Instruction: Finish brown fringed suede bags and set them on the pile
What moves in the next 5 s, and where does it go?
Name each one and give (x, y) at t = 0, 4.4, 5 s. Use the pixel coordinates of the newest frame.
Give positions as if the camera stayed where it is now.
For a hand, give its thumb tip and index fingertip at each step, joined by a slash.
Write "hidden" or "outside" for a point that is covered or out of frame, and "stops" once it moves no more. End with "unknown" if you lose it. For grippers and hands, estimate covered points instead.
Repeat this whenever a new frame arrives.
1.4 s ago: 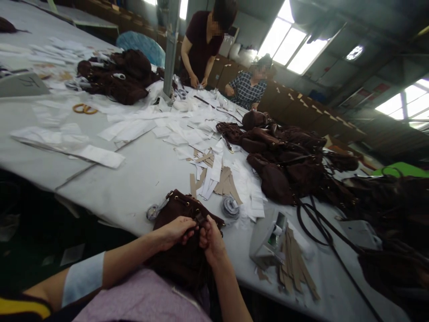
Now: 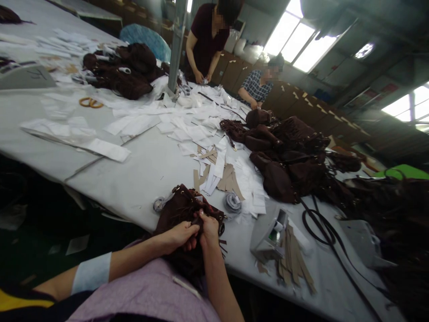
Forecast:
white tissue paper piece: hidden (203, 163) (185, 217)
left hand: (202, 227)/(195, 235) (205, 168)/(204, 165) (192, 208)/(192, 210)

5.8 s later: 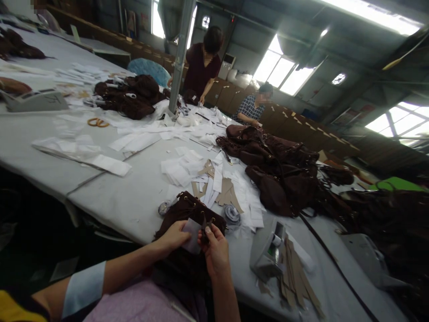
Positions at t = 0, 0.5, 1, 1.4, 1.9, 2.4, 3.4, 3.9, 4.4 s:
white tissue paper piece: (192, 236) (196, 220) (199, 226) (198, 223) (198, 223) (197, 226) (193, 230) (191, 226) (194, 225)
left hand: (194, 239)/(197, 234) (204, 222)/(203, 227) (202, 224)/(202, 226) (200, 221)/(200, 224) (197, 225)/(196, 228) (196, 229)/(197, 228) (196, 224)/(192, 227) (194, 227)/(196, 224) (191, 233)/(198, 230)
right hand: (206, 226)/(207, 223) (202, 230)/(206, 224) (202, 231)/(201, 232) (202, 233)/(201, 233) (202, 233)/(199, 234) (199, 234)/(197, 235) (198, 230)/(197, 233) (195, 225)/(197, 234) (197, 224)/(197, 232)

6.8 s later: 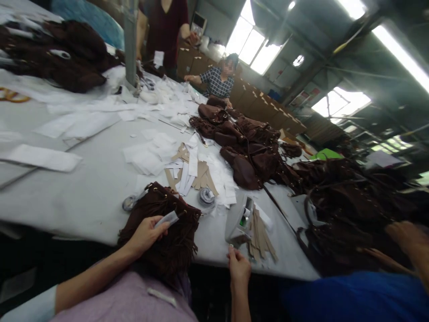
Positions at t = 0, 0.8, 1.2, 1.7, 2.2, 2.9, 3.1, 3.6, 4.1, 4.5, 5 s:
piece of clear tape: hidden hidden hidden hidden hidden hidden hidden hidden hidden (250, 231) (237, 248)
left hand: (173, 221)/(168, 231) (170, 221)/(170, 227) (171, 218)/(170, 224) (172, 222)/(170, 230) (172, 221)/(170, 225) (165, 226)/(165, 222) (164, 229)/(167, 230) (165, 227)/(166, 226) (166, 228)/(160, 240) stops

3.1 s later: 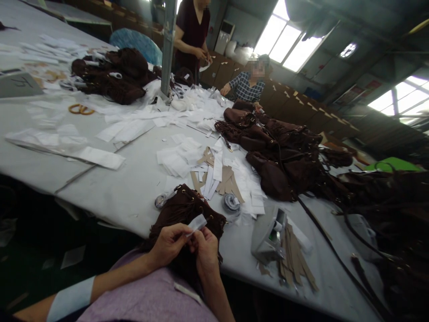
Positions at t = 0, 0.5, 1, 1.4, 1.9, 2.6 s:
piece of clear tape: hidden hidden hidden (282, 252) (266, 269) (191, 233)
left hand: (190, 233)/(193, 235) (191, 232)/(192, 230) (191, 233)/(185, 243) (191, 234)/(185, 243) (192, 233)/(186, 242) (192, 236)/(191, 240)
right hand: (193, 230)/(192, 229) (194, 226)/(193, 227) (291, 252)/(284, 250) (282, 249)/(279, 252) (271, 263)/(268, 273) (194, 230)/(194, 244)

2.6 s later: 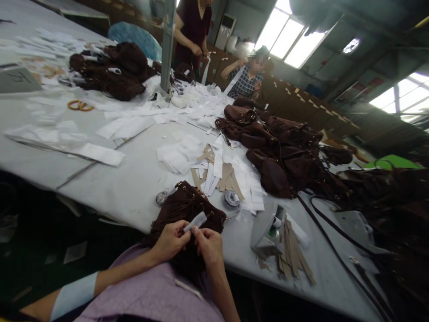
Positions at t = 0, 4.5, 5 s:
brown fringed suede bag: hidden outside (245, 207)
right hand: (195, 226)/(195, 239) outside (256, 218)/(253, 222)

